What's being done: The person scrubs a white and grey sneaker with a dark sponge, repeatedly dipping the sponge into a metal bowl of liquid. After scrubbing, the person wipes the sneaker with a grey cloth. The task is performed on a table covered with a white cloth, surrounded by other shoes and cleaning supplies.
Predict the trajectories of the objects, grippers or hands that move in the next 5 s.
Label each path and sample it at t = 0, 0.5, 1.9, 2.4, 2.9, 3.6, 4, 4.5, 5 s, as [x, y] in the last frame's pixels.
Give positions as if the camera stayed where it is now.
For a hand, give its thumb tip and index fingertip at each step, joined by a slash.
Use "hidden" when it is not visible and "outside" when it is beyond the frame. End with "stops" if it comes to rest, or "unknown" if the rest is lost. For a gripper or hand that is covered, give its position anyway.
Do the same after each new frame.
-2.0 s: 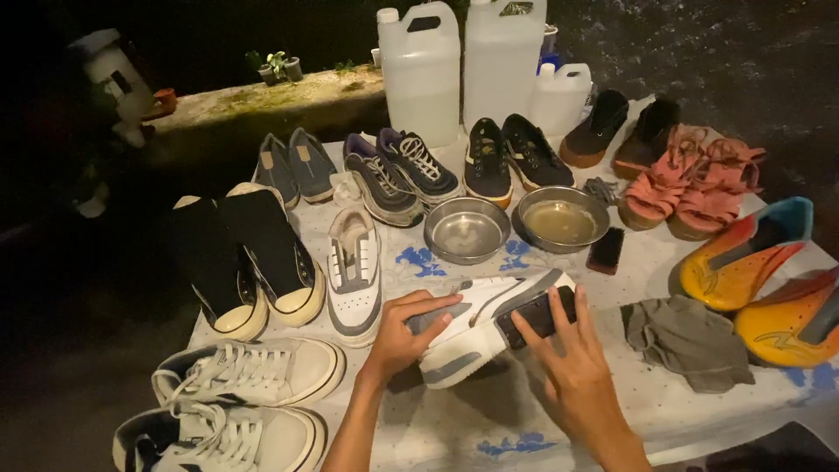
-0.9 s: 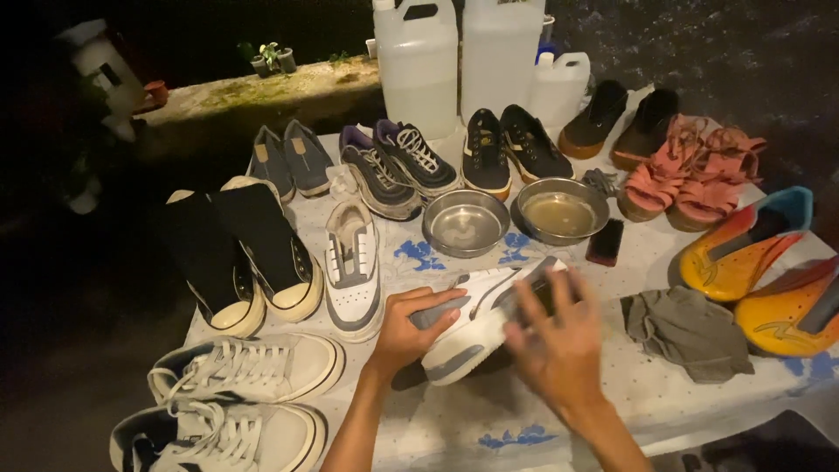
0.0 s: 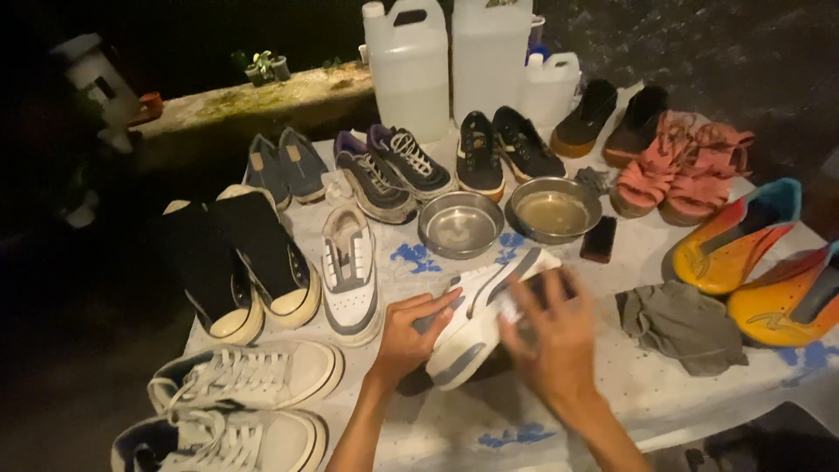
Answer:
white and grey sneaker: [477, 315] [480, 316] [488, 307] [490, 309] stops
dark scrubbing sponge: [540, 296] [533, 295] [500, 326] [508, 329] [504, 336] [520, 321] [496, 352] stops
right hand: [501, 313]/[509, 280] [504, 313]/[512, 272] [475, 348]/[481, 319] [478, 350]/[482, 345] [477, 353]/[479, 320] [484, 356]/[488, 348] [474, 378]/[477, 340] [477, 372]/[479, 335] [478, 365]/[480, 337]

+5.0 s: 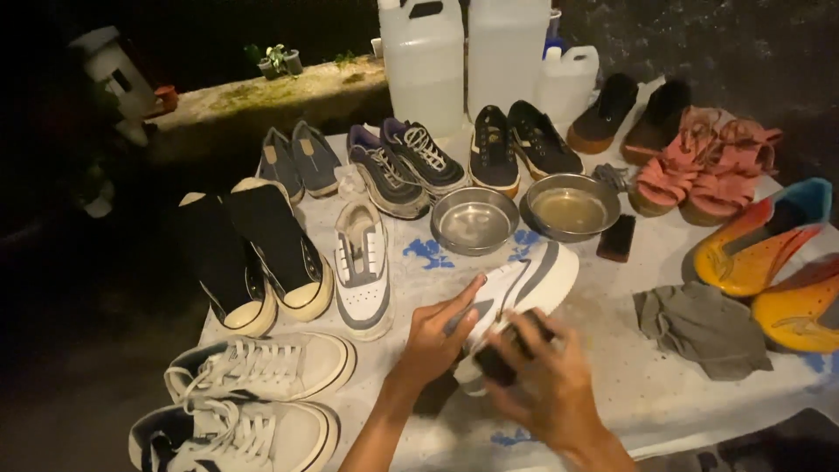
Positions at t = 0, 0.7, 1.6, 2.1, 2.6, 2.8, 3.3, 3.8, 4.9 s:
dark scrubbing sponge: [514, 346] [563, 280] [550, 285] [562, 278] [571, 262] [569, 264] [575, 257] [584, 246] [588, 236]
right hand: [491, 361]/[493, 333] [530, 312]/[535, 277] [532, 315]/[535, 274] [532, 302]/[533, 264] [549, 292]/[547, 252] [553, 290]/[545, 246] [555, 283]/[545, 241] [559, 273]/[550, 235] [571, 255]/[557, 220]

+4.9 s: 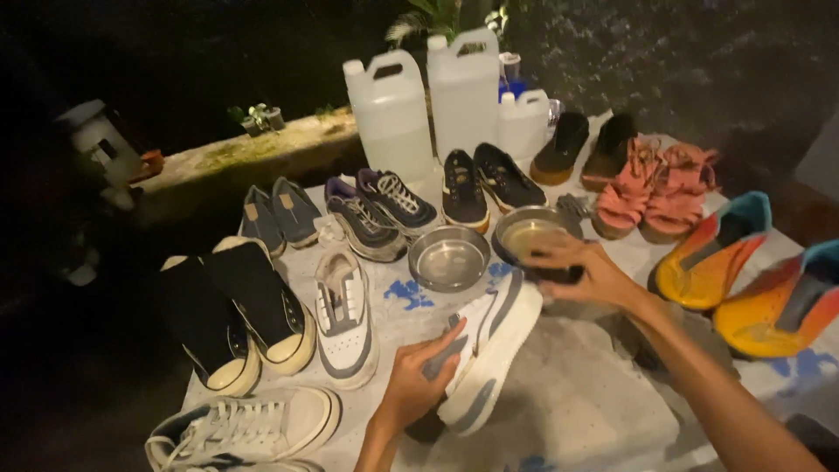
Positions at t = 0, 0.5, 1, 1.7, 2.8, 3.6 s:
dark scrubbing sponge: [552, 269] [547, 253] [550, 259] [540, 283] [517, 320] [502, 333]
right hand: [538, 288]/[522, 256] [535, 278]/[519, 250] [537, 283]/[521, 254] [532, 307]/[520, 269] [502, 346]/[501, 313] [484, 366]/[485, 331]

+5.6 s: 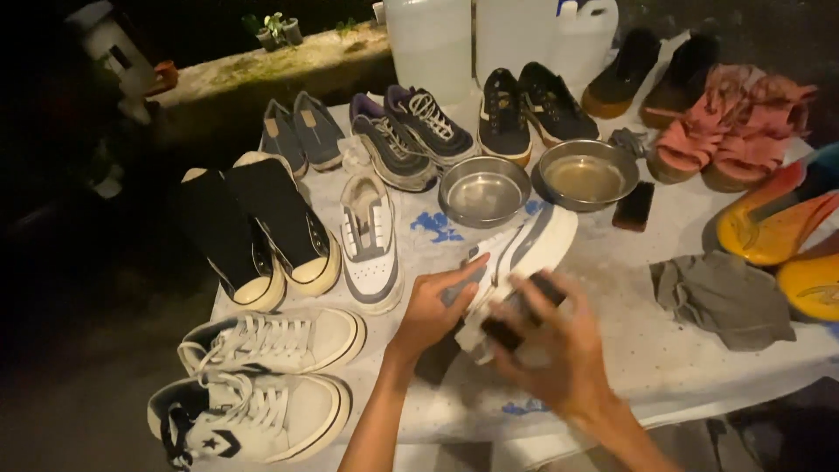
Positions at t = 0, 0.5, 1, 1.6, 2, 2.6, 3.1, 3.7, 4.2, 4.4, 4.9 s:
dark scrubbing sponge: [523, 311] [502, 340] [502, 320] [500, 312] [496, 322] [500, 315] [504, 316] [509, 307] [531, 282] [510, 313] [499, 328]
left hand: [474, 287]/[486, 259] [474, 288]/[484, 259] [472, 285]/[482, 258] [467, 286]/[475, 250] [472, 287]/[477, 255] [473, 286]/[475, 248] stops
right hand: [494, 365]/[516, 295] [477, 382]/[489, 320] [472, 350]/[464, 312] [473, 341]/[466, 308] [469, 351]/[467, 319] [480, 341]/[472, 315] [482, 344]/[473, 310] [487, 337]/[479, 305] [499, 318]/[497, 275] [486, 341]/[481, 308] [479, 364]/[463, 320]

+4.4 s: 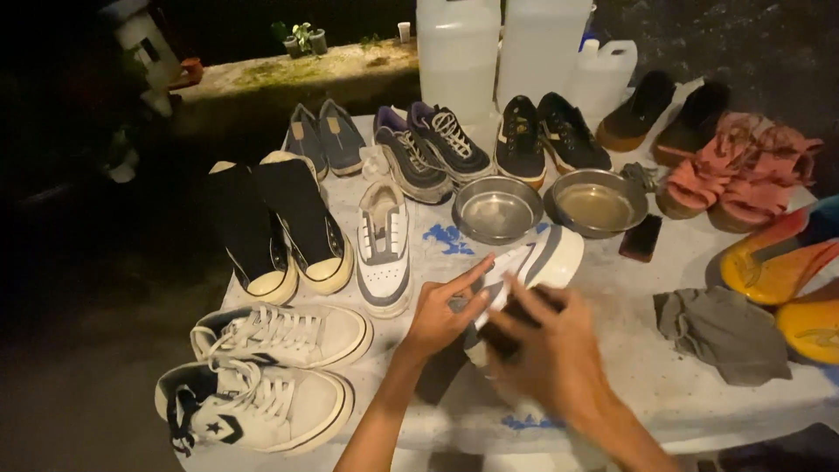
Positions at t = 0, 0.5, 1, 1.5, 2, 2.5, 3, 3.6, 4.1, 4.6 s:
dark scrubbing sponge: [520, 321] [508, 335] [520, 331] [526, 335] [500, 350] [517, 328] [509, 349] [509, 354] [523, 358] [522, 374]
right hand: [494, 347]/[493, 314] [485, 368]/[475, 323] [484, 361]/[481, 318] [482, 358]/[485, 328] [472, 363]/[470, 336] [482, 349]/[478, 317] [479, 366]/[475, 336] [479, 380]/[481, 342] [490, 379]/[500, 353] [498, 394]/[494, 371]

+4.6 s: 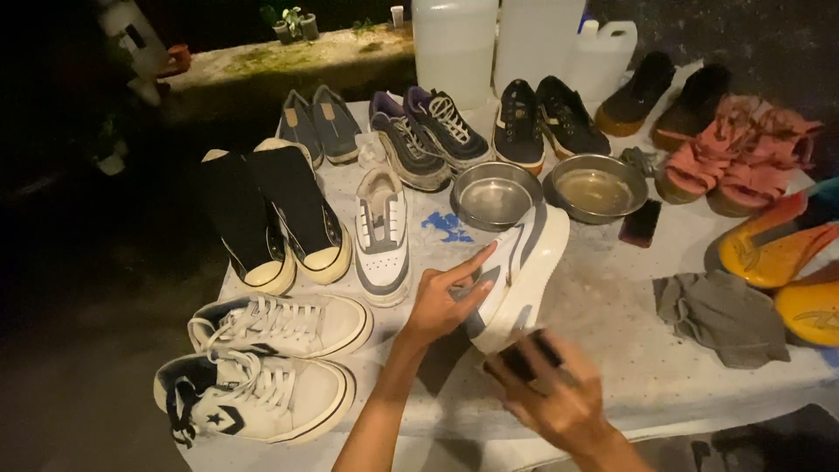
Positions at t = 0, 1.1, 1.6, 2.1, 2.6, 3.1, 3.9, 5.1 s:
dark scrubbing sponge: [524, 359] [545, 322] [535, 327] [527, 339] [560, 293] [534, 319] [557, 261] [559, 246]
right hand: [501, 380]/[497, 357] [504, 357]/[511, 330] [500, 355]/[505, 335] [506, 369]/[512, 333] [529, 334]/[539, 299] [526, 332]/[526, 294] [530, 295]/[524, 261] [536, 290]/[530, 252]

